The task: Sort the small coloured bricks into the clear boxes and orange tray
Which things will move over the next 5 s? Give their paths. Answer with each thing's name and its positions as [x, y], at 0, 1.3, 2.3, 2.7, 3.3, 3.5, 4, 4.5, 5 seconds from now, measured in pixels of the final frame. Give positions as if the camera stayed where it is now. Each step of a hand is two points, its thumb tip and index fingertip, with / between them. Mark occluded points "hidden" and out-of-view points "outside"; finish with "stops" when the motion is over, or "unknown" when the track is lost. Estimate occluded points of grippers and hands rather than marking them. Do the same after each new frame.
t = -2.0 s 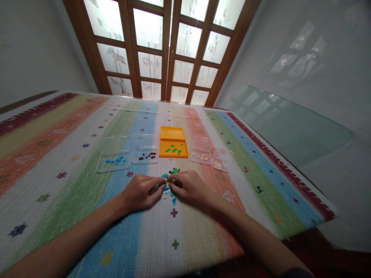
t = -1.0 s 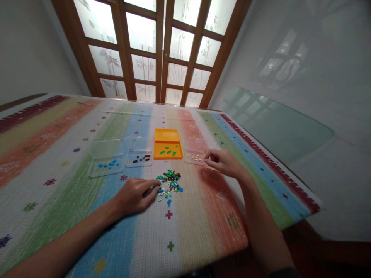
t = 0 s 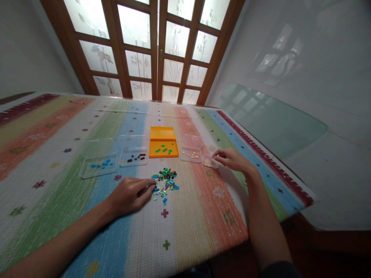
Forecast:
small blue brick: hidden hidden hidden [166, 192] [115, 153] [109, 159] [112, 160] hidden hidden
left hand: [153, 188]/[157, 186] [147, 187]/[154, 181] [155, 190]/[158, 185] [162, 193]/[165, 187] [112, 153]/[112, 153] [108, 160]/[106, 161] [110, 158]/[111, 160] [149, 188]/[153, 186] [155, 192]/[158, 193]
right hand: [215, 158]/[214, 161] [180, 180]/[175, 181] [177, 186]/[176, 189] [163, 191]/[165, 193] [170, 179]/[170, 185] [169, 181]/[169, 187] stops

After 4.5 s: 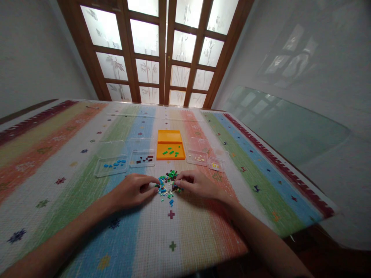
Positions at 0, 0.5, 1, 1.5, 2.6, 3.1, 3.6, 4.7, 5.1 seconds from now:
small blue brick: hidden [164, 191] [138, 163] [121, 165] hidden hidden hidden hidden hidden
left hand: [157, 189]/[160, 187] [162, 193]/[165, 194] [135, 165]/[135, 166] [120, 166]/[119, 169] [159, 188]/[162, 188] [162, 191]/[166, 193] [169, 194]/[172, 188] [134, 155]/[134, 154] [135, 158]/[135, 158]
right hand: [176, 184]/[174, 189] [175, 185]/[174, 189] [176, 185]/[175, 189] [177, 185]/[175, 190] [180, 191]/[169, 191] [180, 193]/[174, 194] [175, 189]/[173, 189] [179, 187]/[174, 190] [179, 188]/[174, 191]

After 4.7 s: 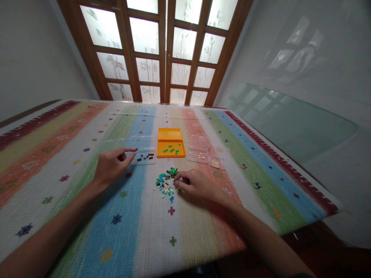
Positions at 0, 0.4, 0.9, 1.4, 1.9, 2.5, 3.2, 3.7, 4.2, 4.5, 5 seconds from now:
small dark brown brick: hidden hidden hidden hidden hidden [157, 181] [154, 178] [147, 156] hidden hidden hidden
left hand: [135, 153]/[135, 152] [136, 156]/[136, 156] [154, 179]/[154, 179] [157, 186]/[160, 187] [158, 187]/[159, 192] [156, 181]/[156, 185] [154, 180]/[152, 182] [147, 158]/[147, 157] [144, 156]/[146, 156] [158, 176]/[161, 177] [158, 180]/[159, 180]
right hand: [179, 184]/[174, 187] [179, 185]/[174, 188] [179, 185]/[174, 188] [180, 185]/[175, 187] [181, 185]/[176, 187] [181, 181]/[177, 183] [184, 177]/[178, 180] [183, 179]/[177, 180] [186, 175]/[180, 176] [182, 172]/[176, 172] [170, 176]/[168, 176]

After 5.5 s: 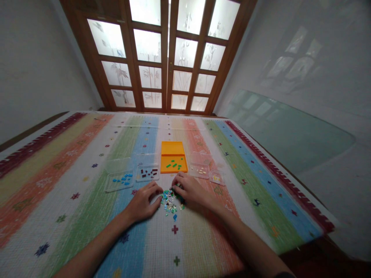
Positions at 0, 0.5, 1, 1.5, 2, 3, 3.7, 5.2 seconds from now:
small green brick: [172, 188] [172, 165] hidden hidden hidden hidden hidden hidden
small green brick: hidden hidden hidden hidden [175, 185] [170, 166] hidden hidden
right hand: [174, 187]/[173, 188] [173, 167]/[170, 165] [179, 181]/[176, 182] [179, 187]/[175, 188] [180, 185]/[175, 186] [170, 167]/[169, 167] [179, 170]/[176, 171] [197, 176]/[193, 175]

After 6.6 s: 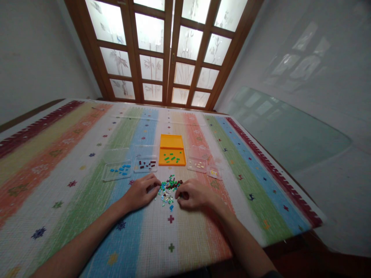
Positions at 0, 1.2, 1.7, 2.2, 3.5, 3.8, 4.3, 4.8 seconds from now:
small cream brick: [177, 198] [191, 161] hidden hidden hidden hidden hidden hidden
right hand: [183, 201]/[175, 202] [193, 164]/[191, 161] [192, 170]/[188, 169] [177, 199]/[169, 200] [171, 186]/[168, 187] [172, 188]/[169, 188] stops

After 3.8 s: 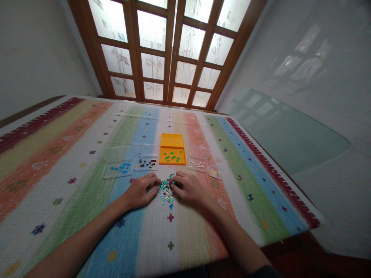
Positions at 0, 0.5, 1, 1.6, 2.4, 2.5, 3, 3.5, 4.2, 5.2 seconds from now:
small yellow brick: hidden hidden hidden hidden [172, 181] [179, 176] [221, 170] [218, 169] hidden hidden
right hand: [172, 187]/[169, 187] [172, 188]/[168, 188] [172, 189]/[170, 187] [170, 189]/[170, 188] [175, 182]/[173, 184] [181, 176]/[180, 178] [221, 169]/[220, 172] [218, 168]/[217, 170] [166, 194]/[163, 194] [163, 197]/[164, 196]

